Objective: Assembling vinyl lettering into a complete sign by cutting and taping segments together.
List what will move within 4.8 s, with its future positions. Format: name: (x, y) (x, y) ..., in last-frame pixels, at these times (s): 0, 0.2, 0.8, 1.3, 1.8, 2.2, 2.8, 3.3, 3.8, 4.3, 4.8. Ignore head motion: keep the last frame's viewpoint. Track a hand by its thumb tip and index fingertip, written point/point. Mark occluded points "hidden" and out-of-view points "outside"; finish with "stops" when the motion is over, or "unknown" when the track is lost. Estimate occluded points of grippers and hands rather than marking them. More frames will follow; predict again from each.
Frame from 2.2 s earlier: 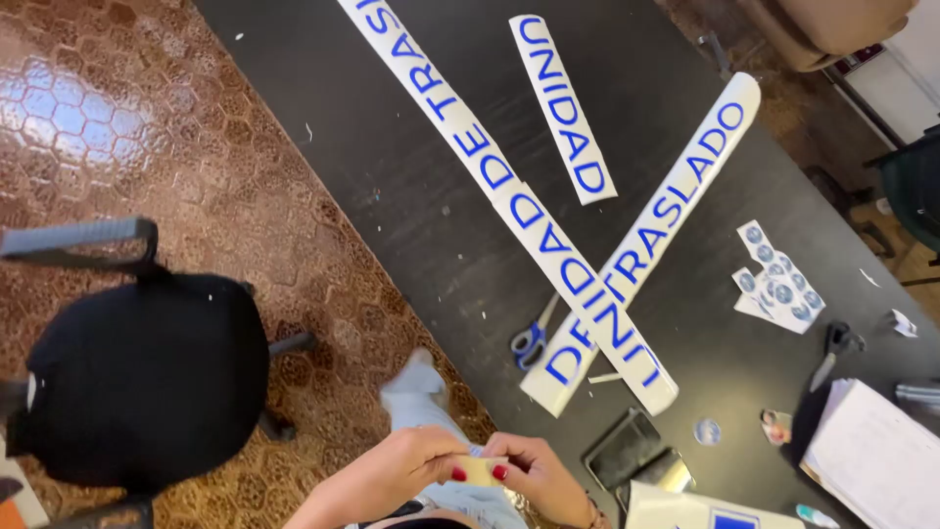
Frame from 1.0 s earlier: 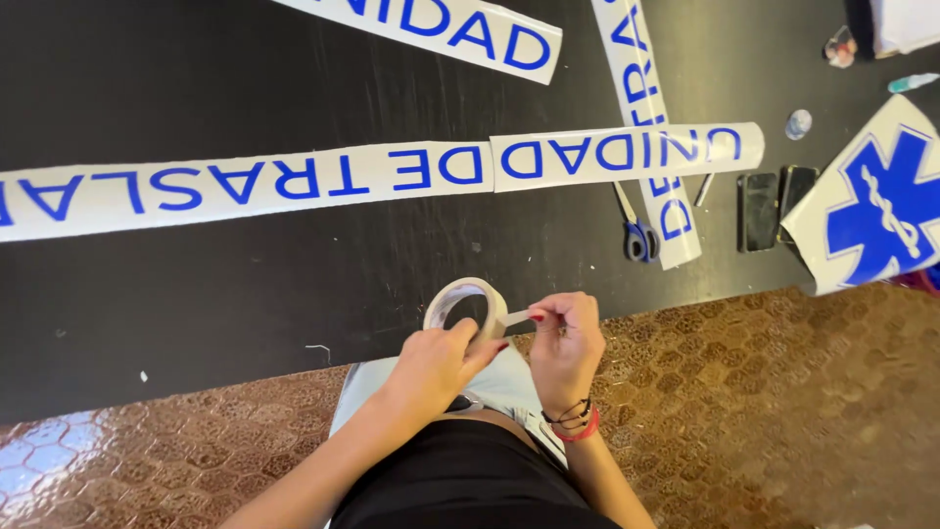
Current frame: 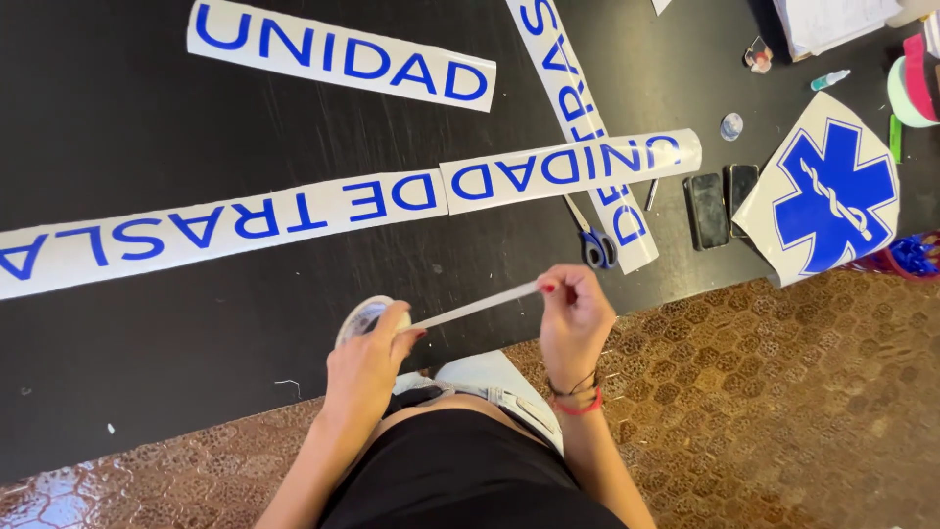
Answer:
masking tape roll: (369, 323) (372, 321) (343, 329) (332, 318) (338, 303) (344, 341) (260, 329) (311, 321) stops
blue-handled scissors: (590, 237) (590, 237) (590, 237) (590, 237) (590, 237) (590, 237) (590, 237) (590, 237) (590, 237) (590, 237) (597, 256)
piece of masking tape: (476, 306) (478, 294) (456, 316) (426, 313) (417, 328) (412, 359) (511, 358) (641, 349) (653, 313) (653, 309) (653, 305)
left hand: (418, 330)/(410, 309) (413, 329)/(415, 328) (379, 339)/(393, 331) (376, 333)/(383, 326) (382, 319)/(388, 318) (392, 350)/(391, 342) (291, 325)/(296, 298) (331, 349)/(328, 318) (402, 347)/(385, 321) (390, 340)/(380, 330) (400, 301)/(396, 302)
right hand: (546, 270)/(543, 282) (544, 256)/(541, 263) (474, 274)/(484, 238) (416, 309)/(409, 304) (418, 295)/(419, 303) (409, 330)/(416, 333) (533, 345)/(540, 339) (642, 329)/(657, 323) (651, 294)/(670, 303) (640, 277)/(641, 275) (601, 282)/(614, 280)

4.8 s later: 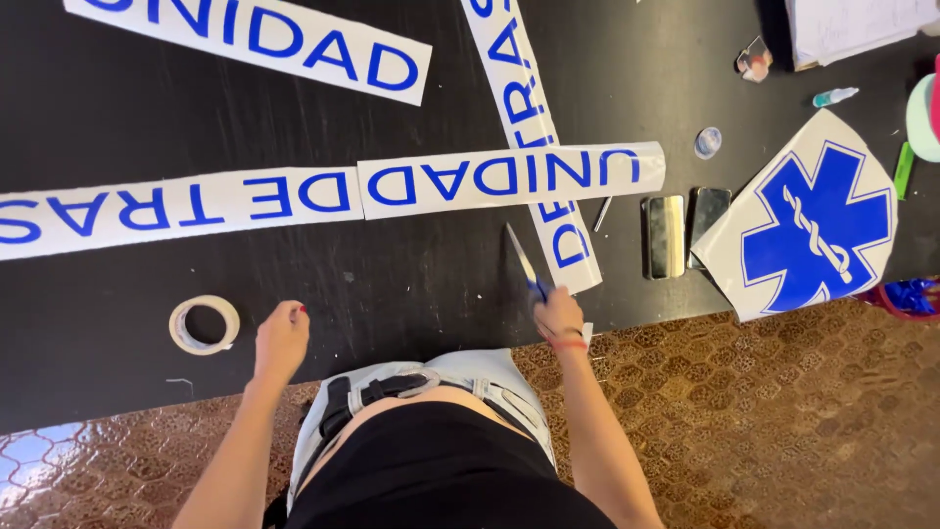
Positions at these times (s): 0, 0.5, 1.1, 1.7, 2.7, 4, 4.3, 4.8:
blue-handled scissors: (532, 276) (632, 288) (662, 282) (657, 222) (576, 356) (564, 350) (555, 347) (526, 285)
UNIDAD vinyl strip: (510, 178) (510, 178) (518, 162) (443, 281) (430, 325) (425, 329) (429, 355) (376, 327)
left hand: (300, 311)/(301, 309) (420, 234)/(410, 211) (484, 181)/(504, 143) (385, 342)/(385, 268) (483, 323)/(493, 292) (488, 345)/(496, 311) (495, 365)/(510, 334) (429, 309)/(417, 308)
right hand: (536, 304)/(552, 302) (612, 292)/(598, 307) (636, 282)/(620, 289) (595, 218)/(595, 203) (566, 410)/(578, 396) (552, 400)/(573, 405) (535, 400)/(557, 396) (513, 321)/(523, 329)

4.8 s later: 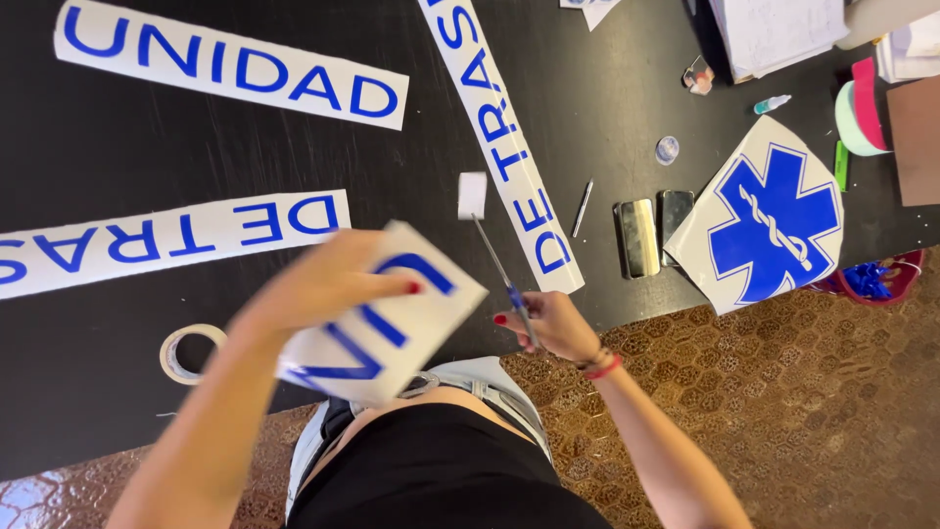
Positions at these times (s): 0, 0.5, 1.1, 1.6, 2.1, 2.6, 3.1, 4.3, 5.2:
blue-handled scissors: (511, 289) (476, 300) (484, 291) stops
UNIDAD vinyl strip: (374, 326) (191, 402) (319, 388) (363, 311) (364, 289) stops
DE TRASLADO vinyl strip: (167, 240) (167, 240) (167, 240) (167, 240) (167, 240) (167, 240) (169, 233) (199, 240) (181, 238)
small white vinyl offcut: (472, 195) (472, 195) (472, 195) (449, 183) (387, 185) (346, 184) (347, 163) (366, 167) (366, 175)
left hand: (424, 301)/(412, 306) (27, 389)/(33, 389) (207, 416)/(214, 433) (349, 303)/(320, 296) (317, 233)/(308, 188) (322, 219)/(326, 187) (340, 197)/(332, 176) (384, 208)/(369, 198) (362, 226)/(370, 200)
right hand: (501, 325)/(512, 332) (495, 318)/(499, 314) (487, 275)/(491, 277) (461, 185)/(461, 183) (408, 171)/(406, 166) (352, 166)/(356, 169) (340, 164)/(347, 150) (510, 243)/(510, 236) (578, 352)/(588, 349)

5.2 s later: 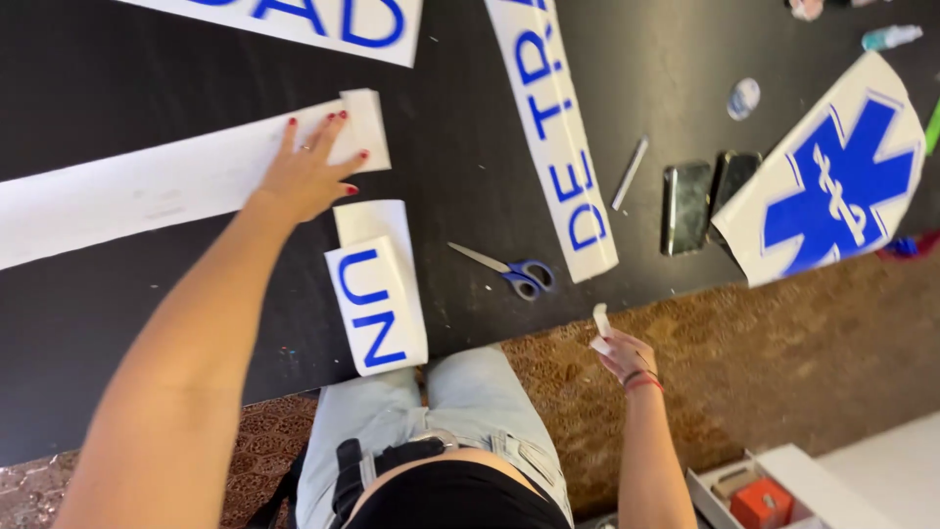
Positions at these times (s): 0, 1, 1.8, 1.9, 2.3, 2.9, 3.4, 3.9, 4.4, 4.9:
piece of masking tape: (601, 329) (361, 281) (392, 451) (398, 475) (367, 362) (363, 336) (450, 228) (397, 167) (350, 95) (341, 81)
left hand: (356, 190)/(365, 155) (395, 231)/(402, 243) (432, 441)/(438, 444) (448, 484)/(458, 478) (367, 316)/(382, 300) (359, 285)/(357, 228) (349, 150)/(362, 115) (359, 163)/(336, 127) (363, 159)/(348, 104) (353, 149)/(342, 111)
right hand: (599, 335)/(608, 328) (406, 277)/(405, 225) (416, 314)/(420, 291) (411, 316)/(429, 283) (397, 352)/(418, 316) (374, 302)/(381, 278) (455, 243)/(459, 252) (408, 186)/(411, 196) (369, 117)/(370, 126) (365, 103)/(368, 114)

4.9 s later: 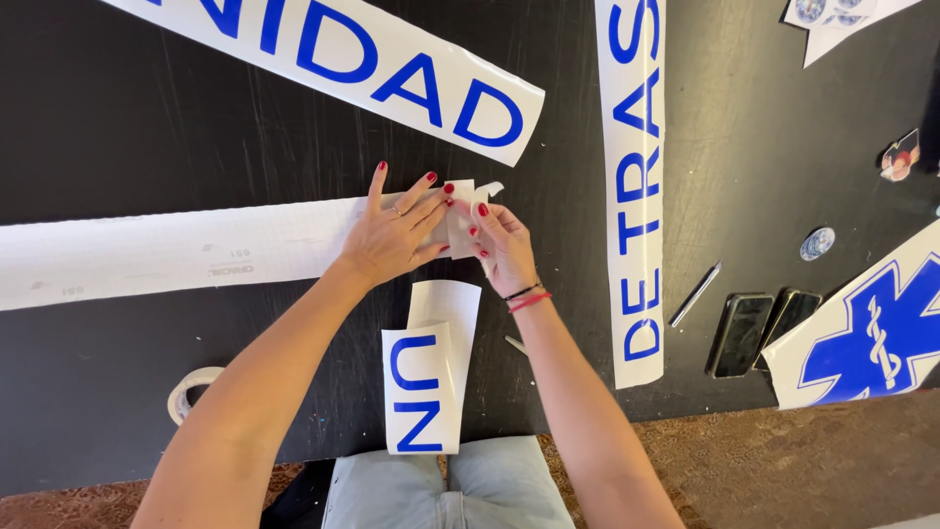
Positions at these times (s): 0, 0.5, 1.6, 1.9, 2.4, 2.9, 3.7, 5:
piece of masking tape: (480, 201) (473, 204) (450, 221) (449, 217) (447, 222) (443, 228) (445, 229) (460, 202)
left hand: (449, 238)/(449, 201) (447, 242)/(453, 179) (450, 243)/(456, 191) (448, 244)/(460, 198) (444, 244)/(450, 185) (437, 251)/(449, 187) (455, 243)/(455, 172) (435, 247)/(468, 225)
right hand: (477, 201)/(476, 211) (470, 207)/(469, 217) (442, 210)/(446, 223) (444, 214)/(447, 222) (437, 214)/(447, 229) (440, 237)/(443, 256) (443, 255)/(446, 266) (466, 233)/(463, 246)

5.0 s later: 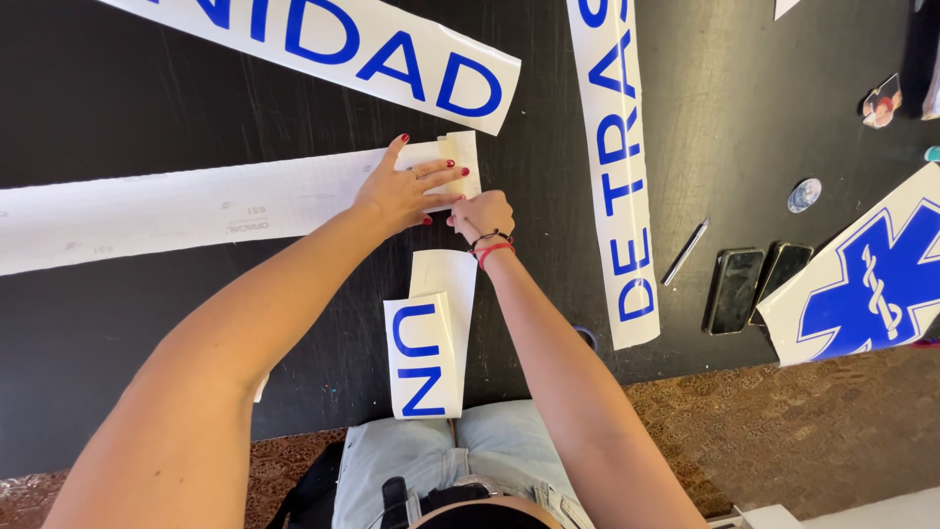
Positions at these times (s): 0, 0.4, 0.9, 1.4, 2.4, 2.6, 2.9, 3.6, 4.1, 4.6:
DE TRASLADO vinyl strip: (228, 204) (228, 204) (224, 235) (228, 273) (237, 266) (237, 266) (237, 266) (237, 266) (237, 266) (239, 280)
small white vinyl offcut: (464, 163) (464, 163) (465, 164) (469, 165) (468, 163) (468, 163) (468, 163) (468, 163) (468, 163) (455, 185)
piece of masking tape: (451, 176) (450, 173) (454, 172) (456, 175) (459, 174) (457, 174) (458, 177) (538, 153) (520, 118) (515, 144)
left hand: (430, 220)/(461, 198) (426, 218)/(454, 199) (427, 217)/(457, 196) (440, 232)/(467, 195) (442, 234)/(466, 201) (442, 234)/(466, 200) (441, 236)/(465, 202) (449, 247)/(459, 189) (443, 235)/(465, 203) (379, 234)/(358, 179)
right hand: (459, 206)/(457, 219) (459, 207)/(465, 216) (455, 213)/(457, 218) (464, 207)/(461, 215) (475, 200)/(474, 214) (474, 203)/(477, 216) (469, 208)/(472, 218) (486, 198)/(555, 158) (465, 211)/(529, 125) (464, 211)/(530, 150)

